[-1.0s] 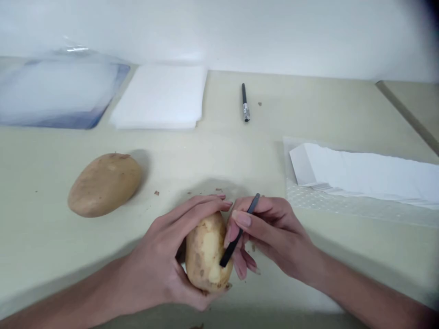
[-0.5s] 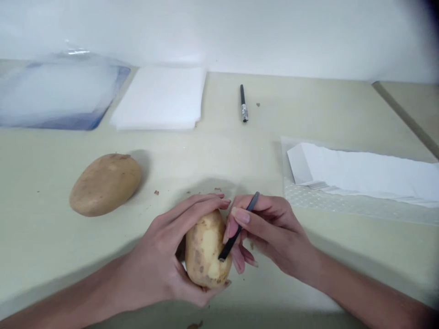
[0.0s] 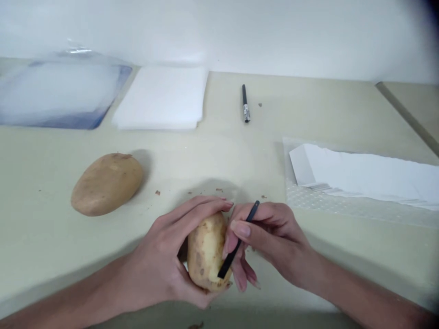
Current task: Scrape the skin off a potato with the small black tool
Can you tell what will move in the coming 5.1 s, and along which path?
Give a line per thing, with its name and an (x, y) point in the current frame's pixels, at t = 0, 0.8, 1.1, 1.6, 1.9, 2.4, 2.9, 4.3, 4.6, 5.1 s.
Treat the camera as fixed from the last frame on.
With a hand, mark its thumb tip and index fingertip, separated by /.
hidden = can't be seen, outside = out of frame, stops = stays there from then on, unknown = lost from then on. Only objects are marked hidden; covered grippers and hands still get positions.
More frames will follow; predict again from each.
small flat black scraping tool: (239, 239) (241, 230) (240, 232) (254, 224) (345, 200) hidden hidden (331, 210) (272, 212) (260, 215)
left hand: (217, 278)/(230, 206) (219, 281)/(232, 204) (217, 280)/(232, 206) (220, 284)/(232, 205) (224, 284)/(232, 207) (225, 282)/(232, 207) (223, 281)/(232, 206) (216, 306)/(233, 204) (218, 317)/(233, 202) (202, 290)/(231, 204)
right hand: (234, 223)/(229, 251) (239, 215)/(237, 242) (237, 216)/(231, 243) (250, 200)/(250, 230) (318, 198)/(304, 232) (225, 276)/(229, 264) (224, 263)/(229, 268) (316, 195)/(277, 195) (275, 198)/(252, 216) (261, 201)/(246, 222)

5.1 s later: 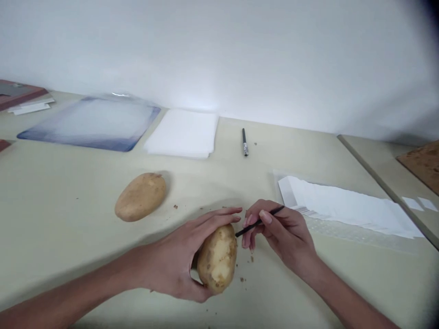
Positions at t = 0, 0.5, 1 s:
small flat black scraping tool: (259, 221) (257, 245) (248, 249)
left hand: (210, 295)/(237, 217) (215, 290)/(244, 223) (228, 298)/(243, 224)
right hand: (260, 212)/(250, 225) (258, 232)/(248, 253) (246, 239)/(240, 259)

